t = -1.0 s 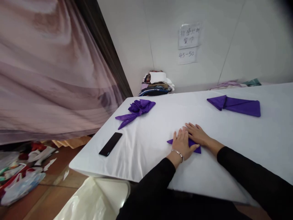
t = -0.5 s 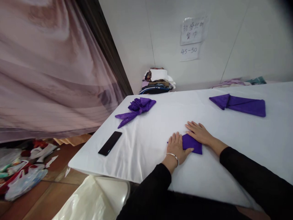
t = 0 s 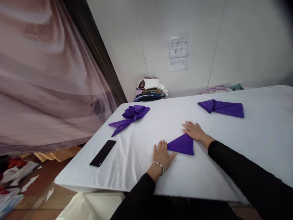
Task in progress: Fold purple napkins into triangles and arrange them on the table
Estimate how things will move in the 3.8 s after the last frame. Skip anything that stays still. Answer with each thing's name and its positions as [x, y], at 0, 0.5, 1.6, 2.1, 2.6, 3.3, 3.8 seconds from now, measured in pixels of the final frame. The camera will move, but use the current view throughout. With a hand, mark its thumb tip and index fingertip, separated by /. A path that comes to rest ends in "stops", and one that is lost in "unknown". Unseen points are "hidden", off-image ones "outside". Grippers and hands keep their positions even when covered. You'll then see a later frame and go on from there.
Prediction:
purple napkin folded into a small triangle: [183, 145] [183, 145] [183, 142] [179, 133] [178, 133] stops
left hand: [176, 152]/[166, 141] [189, 147]/[180, 135] [180, 152]/[176, 138] [172, 134]/[171, 137] [173, 134]/[171, 129] [179, 142]/[177, 132] [181, 140]/[176, 130]
right hand: [183, 130]/[183, 124] [183, 130]/[183, 124] [195, 139]/[186, 134] [190, 136]/[187, 135] [190, 136]/[191, 137] [171, 142]/[169, 130] [181, 142]/[178, 130]

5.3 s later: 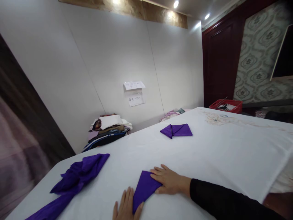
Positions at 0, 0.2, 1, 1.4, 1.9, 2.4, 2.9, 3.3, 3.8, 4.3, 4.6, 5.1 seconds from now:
left hand: [139, 205]/[132, 190] [127, 210]/[134, 197] [142, 205]/[133, 190] [147, 191]/[140, 179] [147, 201]/[138, 187] [150, 190]/[141, 179] [151, 200]/[140, 186] [142, 215]/[132, 198] [155, 192]/[145, 180] [149, 205]/[138, 190] [146, 211]/[134, 197] [162, 192]/[152, 178]

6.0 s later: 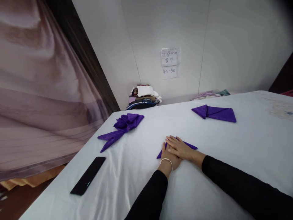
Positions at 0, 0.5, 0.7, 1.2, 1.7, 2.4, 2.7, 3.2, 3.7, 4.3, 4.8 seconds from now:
left hand: [182, 155]/[180, 141] [180, 157]/[172, 143] [175, 160]/[166, 146] [175, 153]/[166, 142] [182, 152]/[175, 141] [180, 155]/[171, 143] [180, 156]/[172, 142] [180, 155]/[172, 143] [177, 158]/[169, 145] [184, 149]/[175, 139] [180, 152]/[172, 141]
right hand: [168, 150]/[165, 140] [172, 152]/[169, 140] [174, 153]/[171, 140] [179, 153]/[176, 141] [180, 154]/[176, 141] [179, 147]/[177, 136] [165, 146]/[164, 137] [168, 146]/[166, 137] [176, 145]/[174, 135] stops

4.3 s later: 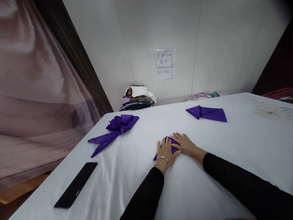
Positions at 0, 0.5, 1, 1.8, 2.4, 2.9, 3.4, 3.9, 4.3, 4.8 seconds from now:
purple napkin folded into a small triangle: [172, 146] [172, 146] [172, 146] [172, 146] [172, 146] [172, 146] [172, 146] [172, 146] [171, 148] [185, 142]
left hand: [180, 149]/[171, 139] [176, 153]/[167, 142] [170, 157]/[163, 145] [171, 158]/[163, 146] [170, 157]/[163, 145] [183, 148]/[175, 137] [175, 151]/[167, 141] [165, 153]/[160, 143] [162, 149]/[159, 143] [177, 142]/[177, 135]
right hand: [173, 146]/[170, 136] [173, 145]/[170, 136] [178, 144]/[176, 137] [163, 146]/[161, 137] unknown

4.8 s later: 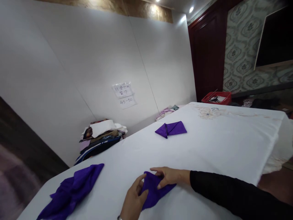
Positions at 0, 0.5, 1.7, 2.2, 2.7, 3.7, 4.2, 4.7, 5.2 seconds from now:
purple napkin folded into a small triangle: [153, 188] [172, 157] [178, 120] [175, 121] stops
left hand: [148, 190]/[148, 176] [165, 156]/[163, 147] unknown
right hand: [159, 191]/[150, 170] [179, 161]/[171, 157] [183, 119]/[182, 118] [180, 120]/[178, 119] [179, 120]/[179, 118] [189, 150]/[186, 151] outside outside outside

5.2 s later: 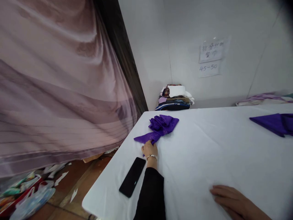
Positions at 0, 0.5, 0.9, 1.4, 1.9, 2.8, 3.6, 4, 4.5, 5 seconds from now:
purple napkin with pointed ends: [149, 138] [217, 152] [227, 168] [223, 176] [219, 165] [217, 167] [213, 166] [213, 164] [206, 160] [206, 160]
left hand: [154, 143]/[152, 141] [218, 178]/[222, 176] outside/[249, 192] [223, 169]/[219, 162] [222, 162]/[216, 153] [208, 155]/[204, 153] [200, 150]/[198, 148] [205, 155]/[201, 150] [239, 179]/[231, 164] [233, 174]/[228, 174]
right hand: [227, 211]/[214, 199] [240, 173]/[232, 157] [238, 169]/[229, 154] [243, 182]/[226, 159] [244, 170]/[235, 149] [244, 166]/[241, 150] [243, 166]/[236, 156] [249, 162]/[238, 158] [240, 172]/[239, 178] [237, 170]/[234, 176]

